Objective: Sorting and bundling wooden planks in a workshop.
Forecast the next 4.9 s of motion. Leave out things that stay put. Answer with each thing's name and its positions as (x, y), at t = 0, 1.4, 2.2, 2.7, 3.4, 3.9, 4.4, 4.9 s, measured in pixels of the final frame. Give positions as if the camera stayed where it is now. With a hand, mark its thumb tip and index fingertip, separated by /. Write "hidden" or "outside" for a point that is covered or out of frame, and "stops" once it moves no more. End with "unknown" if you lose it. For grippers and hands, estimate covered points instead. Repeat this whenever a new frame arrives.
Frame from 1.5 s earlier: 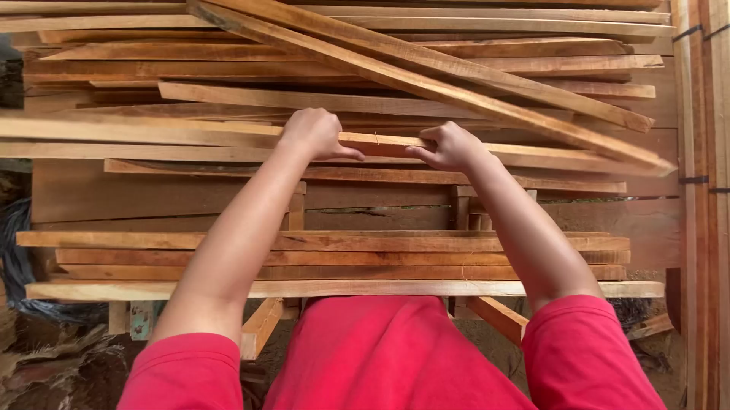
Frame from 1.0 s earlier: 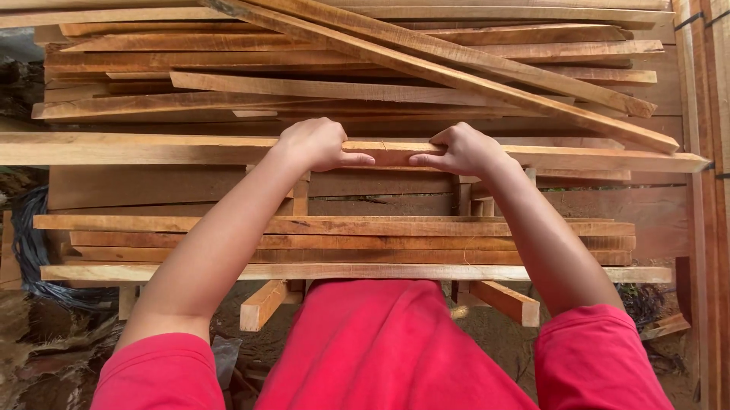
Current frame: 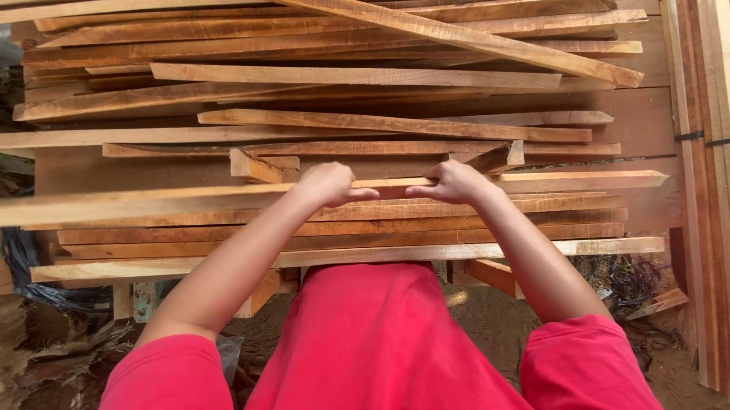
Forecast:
long pale pinkish plank: (371, 190) (362, 206) (357, 233) (358, 240) (358, 244) stops
left hand: (374, 197)/(344, 200) (335, 217)/(326, 206) (339, 247)/(330, 227) (335, 252)/(330, 233) (340, 254)/(333, 235) stops
right hand: (408, 194)/(436, 197) (396, 210)/(409, 197) (392, 242)/(404, 228) (392, 248)/(399, 227) (393, 251)/(399, 232) stops

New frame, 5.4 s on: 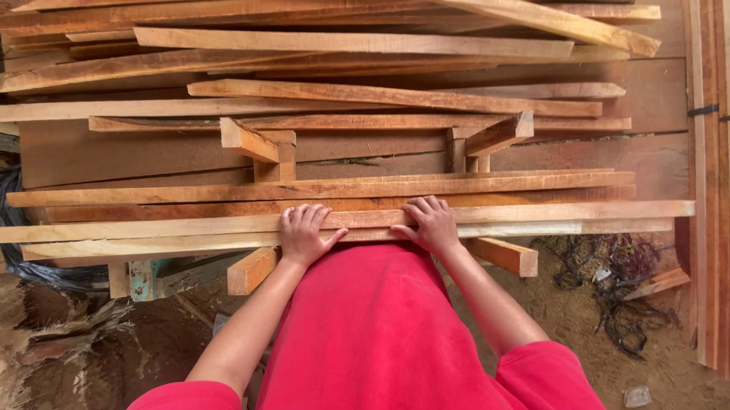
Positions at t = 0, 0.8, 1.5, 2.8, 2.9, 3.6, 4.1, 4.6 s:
right hand: (393, 227)/(404, 207) (393, 227)/(402, 209) (391, 227)/(400, 209) (387, 229)/(397, 209) (387, 230)/(396, 209) (385, 224)/(389, 206) stops

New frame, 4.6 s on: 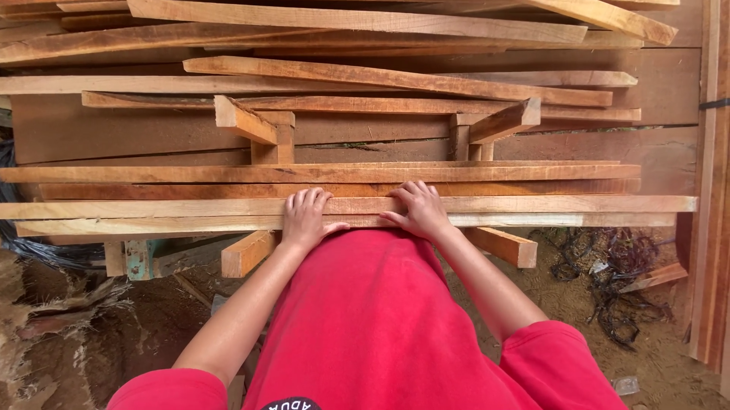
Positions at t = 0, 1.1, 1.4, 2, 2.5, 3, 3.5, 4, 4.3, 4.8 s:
long pale plank with dark knot: (279, 84) (279, 84) (279, 84) (279, 84) (353, 97) (357, 93) (383, 70) (387, 106) (384, 147) (376, 147)
left hand: (345, 224)/(331, 198) (346, 161)/(334, 165) (347, 154)/(330, 157) (345, 103)/(338, 90) (348, 106)/(333, 89) (340, 98)/(335, 87) (369, 65)/(355, 45) (353, 110)/(327, 113) (354, 165)/(341, 155) (346, 158)/(344, 155)
right hand: (384, 214)/(390, 196) (385, 165)/(401, 164) (390, 151)/(401, 147) (405, 96)/(407, 75) (398, 78)/(406, 70) (395, 100)/(404, 77) (410, 80)/(428, 75) (451, 128)/(484, 128) (451, 167)/(449, 147) (414, 159)/(419, 150)

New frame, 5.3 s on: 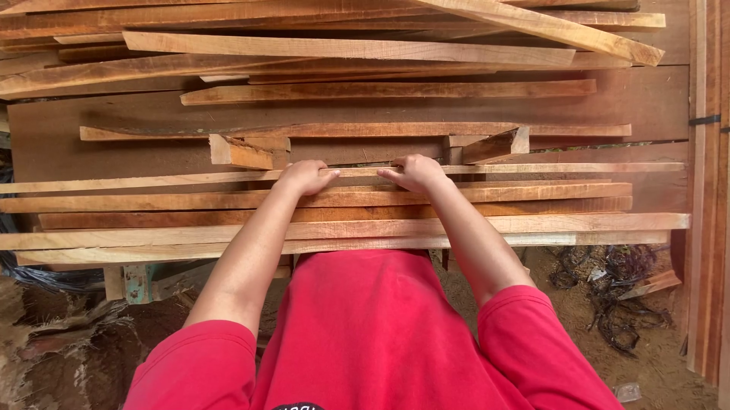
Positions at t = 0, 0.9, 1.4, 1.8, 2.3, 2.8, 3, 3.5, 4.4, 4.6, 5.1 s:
long pale plank with dark knot: (359, 172) (356, 187) (360, 195) (359, 203) (360, 210) stops
left hand: (334, 175)/(327, 175) (336, 198)/(320, 178) (338, 205)/(327, 189) (339, 212)/(330, 194) (340, 214)/(331, 202) (338, 216)/(335, 197) (344, 221)/(339, 208) (346, 218)/(346, 197) (351, 220)/(345, 200) (352, 221)/(345, 200) (352, 223)/(340, 188)
right hand: (381, 174)/(395, 172) (385, 196)/(393, 179) (386, 203)/(399, 192) (386, 211)/(390, 198) (387, 217)/(391, 202) (383, 215)/(387, 199) (385, 218)/(387, 207) (380, 214)/(381, 196) (374, 214)/(379, 199) (375, 212)/(379, 200) (371, 196)/(381, 189)

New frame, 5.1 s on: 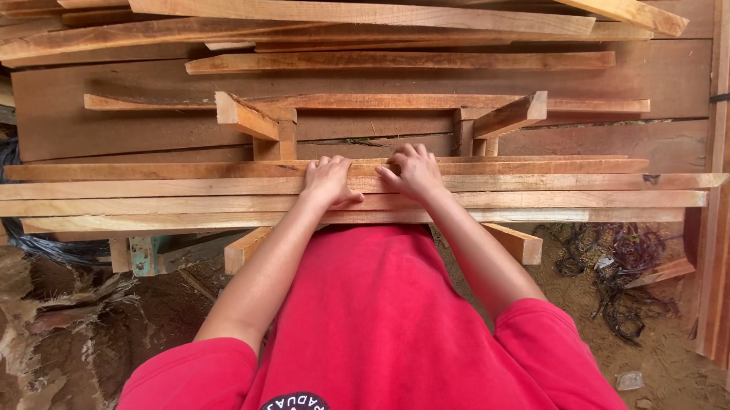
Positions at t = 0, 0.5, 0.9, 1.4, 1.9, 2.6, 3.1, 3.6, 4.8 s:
long pale plank with dark knot: (371, 184) (371, 184) (371, 184) (371, 184) (371, 184) (368, 186) (369, 162) (369, 169) (371, 170)
long orange-brown plank: (326, 170) (326, 171) (324, 170) (326, 169) (337, 150) (328, 146) (328, 146) (328, 146) (339, 153)
left hand: (359, 199)/(348, 164) (362, 202)/(347, 167) (364, 199)/(348, 167) (363, 198)/(349, 163) (362, 198)/(334, 150) (357, 196)/(346, 179) (356, 171)/(346, 160) (344, 174)/(343, 166) (352, 158)/(334, 157)
right hand: (380, 171)/(391, 165) (369, 174)/(386, 166) (377, 168)/(381, 167) (375, 174)/(385, 166) (368, 160)/(374, 145) (381, 185)/(388, 176) (380, 175)/(392, 160) (389, 173)/(393, 166) (381, 155)/(396, 152)

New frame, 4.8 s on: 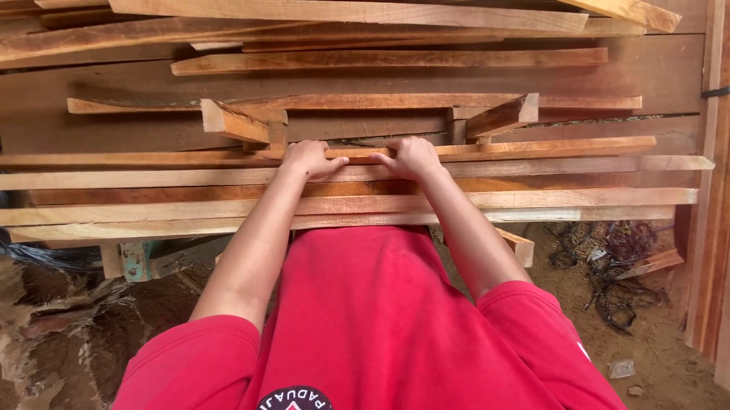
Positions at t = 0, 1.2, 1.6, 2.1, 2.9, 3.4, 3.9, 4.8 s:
long orange-brown plank: (331, 156) (332, 188) stops
short pale plank with slanted end: (349, 11) (349, 11) (349, 11) (349, 11) (353, 11) (358, 82) stops
golden saw-marked plank: (622, 7) (622, 7) (622, 7) (622, 7) (622, 7) outside (368, 50) (368, 50)
long yellowish plank: hidden hidden hidden hidden hidden outside outside (359, 34)
left hand: (344, 161)/(326, 159) (344, 194)/(341, 180) (355, 204)/(340, 180) (352, 166)/(336, 162) (338, 42)/outside outside outside (279, 32)/(281, 15)
right hand: (373, 157)/(388, 153) (387, 191)/(391, 178) (384, 180)/(393, 174) (375, 163)/(385, 158) (391, 40)/(405, 14) outside outside (420, 44)/(429, 39)

